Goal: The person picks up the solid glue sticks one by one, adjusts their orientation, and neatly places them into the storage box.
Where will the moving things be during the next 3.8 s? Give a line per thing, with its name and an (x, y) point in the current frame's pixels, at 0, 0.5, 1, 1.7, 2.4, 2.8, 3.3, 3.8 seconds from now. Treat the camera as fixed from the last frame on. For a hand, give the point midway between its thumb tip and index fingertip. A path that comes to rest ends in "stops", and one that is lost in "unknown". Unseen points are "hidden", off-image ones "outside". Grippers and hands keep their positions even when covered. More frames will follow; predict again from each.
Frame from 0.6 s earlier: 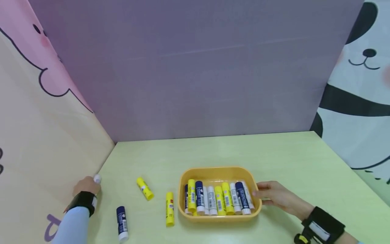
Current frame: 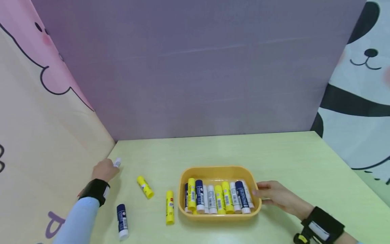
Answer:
white glue stick: (115, 167) (137, 164) (165, 165) (208, 183) (209, 187) (210, 189) (209, 190) (207, 192)
left hand: (115, 171) (139, 167) (167, 168) (208, 189) (212, 190) (214, 191) (213, 190) (206, 184)

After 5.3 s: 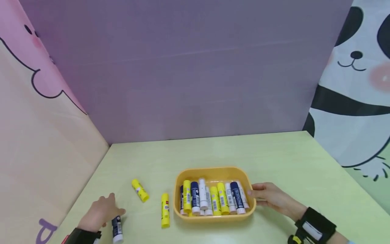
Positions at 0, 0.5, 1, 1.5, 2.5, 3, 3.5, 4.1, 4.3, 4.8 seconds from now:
navy glue stick: (117, 226) (117, 226) (117, 227) (119, 224) (172, 183) (202, 185) (207, 188) (211, 195) stops
left hand: (120, 206) (120, 211) (123, 213) (126, 210) (181, 171) (207, 177) (213, 179) (215, 184) stops

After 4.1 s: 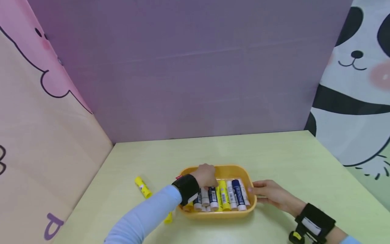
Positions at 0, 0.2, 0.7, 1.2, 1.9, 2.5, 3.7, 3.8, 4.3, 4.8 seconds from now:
yellow glue stick: (143, 188) (143, 188) (143, 188) (143, 188) (143, 188) (143, 188) (147, 185) (147, 185) (147, 185) (148, 180)
left hand: (217, 182) (216, 182) (217, 182) (212, 177) (172, 161) (140, 179) (149, 182) (149, 181) (149, 181) (150, 175)

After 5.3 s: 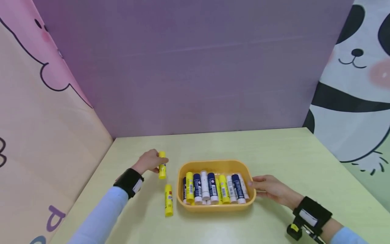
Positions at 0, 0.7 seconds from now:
yellow glue stick: (162, 165) (196, 172)
left hand: (165, 160) (200, 166)

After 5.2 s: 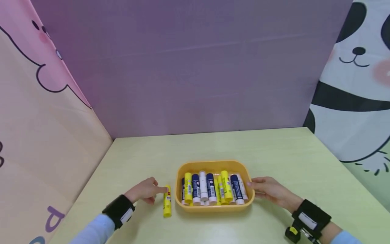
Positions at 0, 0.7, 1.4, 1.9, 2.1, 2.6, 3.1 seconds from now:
yellow glue stick: (167, 201) (169, 201) (163, 198) (164, 188) (169, 185) (205, 184) (226, 185)
left hand: (164, 189) (169, 192) (166, 189) (167, 177) (173, 173) (206, 174) (224, 177)

